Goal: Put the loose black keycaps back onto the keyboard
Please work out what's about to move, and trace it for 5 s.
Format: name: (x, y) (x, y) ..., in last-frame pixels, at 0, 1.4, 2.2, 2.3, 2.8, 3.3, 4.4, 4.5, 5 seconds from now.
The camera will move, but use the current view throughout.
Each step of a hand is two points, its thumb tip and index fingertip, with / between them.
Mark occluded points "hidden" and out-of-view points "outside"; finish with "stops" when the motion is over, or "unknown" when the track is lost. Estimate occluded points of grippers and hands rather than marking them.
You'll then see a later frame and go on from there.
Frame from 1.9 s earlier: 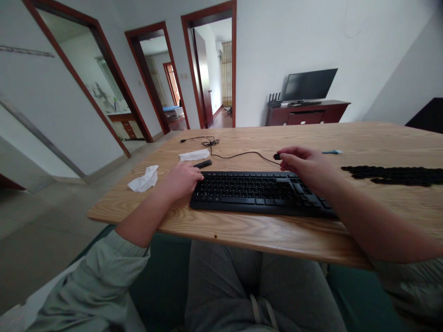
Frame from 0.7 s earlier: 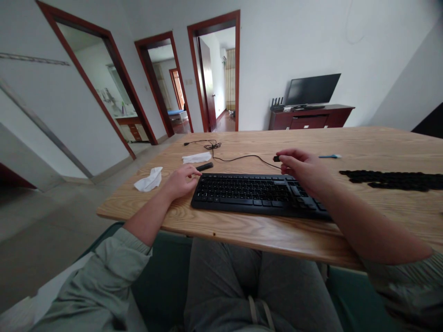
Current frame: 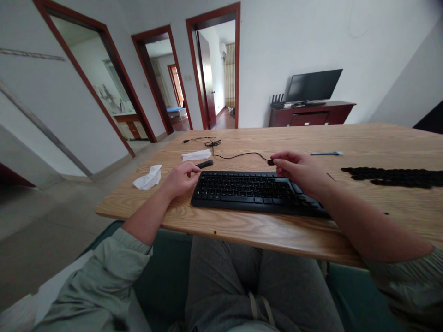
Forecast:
black keycap: (271, 162) (282, 162) (288, 167) stops
left hand: (198, 175)/(200, 174) (282, 167)/(288, 162) (290, 173)/(288, 167) stops
right hand: (271, 162)/(271, 160) (310, 172)/(305, 170) (305, 180)/(297, 180) (306, 180)/(296, 179) (302, 180)/(301, 183) (311, 188)/(300, 184) (306, 183)/(298, 182) stops

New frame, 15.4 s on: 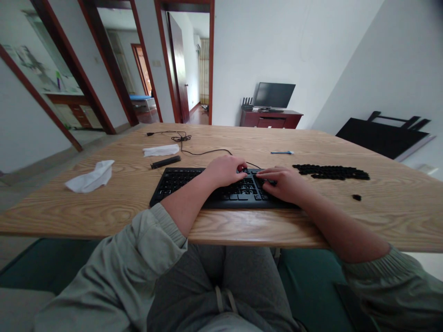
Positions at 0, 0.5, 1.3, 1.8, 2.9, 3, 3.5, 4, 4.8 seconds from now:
black keycap: (245, 171) (246, 171) (231, 171) (237, 166) hidden hidden hidden hidden hidden
black keycap: hidden hidden (267, 175) (285, 152) (264, 176) (264, 178) (265, 182) (266, 183) (272, 170)
left hand: (246, 174)/(246, 170) (247, 176)/(246, 171) (236, 176)/(229, 171) (236, 170)/(241, 167) (261, 181)/(254, 176) (263, 183)/(258, 178) (265, 188)/(262, 185) (264, 185)/(264, 185) (270, 175)/(271, 170)
right hand: (263, 182)/(254, 178) (261, 179)/(256, 180) (268, 178)/(265, 176) (285, 151)/(279, 154) (270, 180)/(262, 174) (269, 184)/(261, 178) (269, 188)/(262, 184) (272, 186)/(265, 186) (275, 171)/(270, 174)

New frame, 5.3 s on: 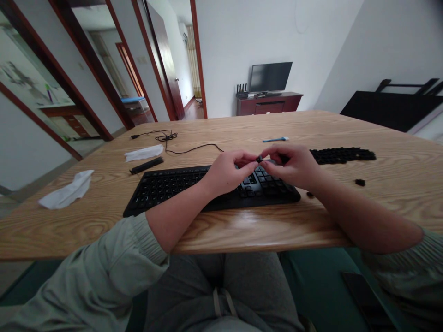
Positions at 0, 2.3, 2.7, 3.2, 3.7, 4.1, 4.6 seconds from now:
black keycap: (260, 160) (256, 182) hidden hidden hidden hidden hidden
left hand: (258, 166)/(261, 161) (192, 156)/(194, 154) (200, 159)/(202, 158) (255, 166)/(255, 158) (249, 151)/(249, 151) (247, 148)/(248, 154) (248, 154)/(249, 152)
right hand: (262, 163)/(258, 160) (254, 178)/(257, 170) (256, 165)/(256, 163) (246, 154)/(245, 134) (246, 154)/(238, 147) (248, 157)/(244, 151) (251, 159)/(246, 154)

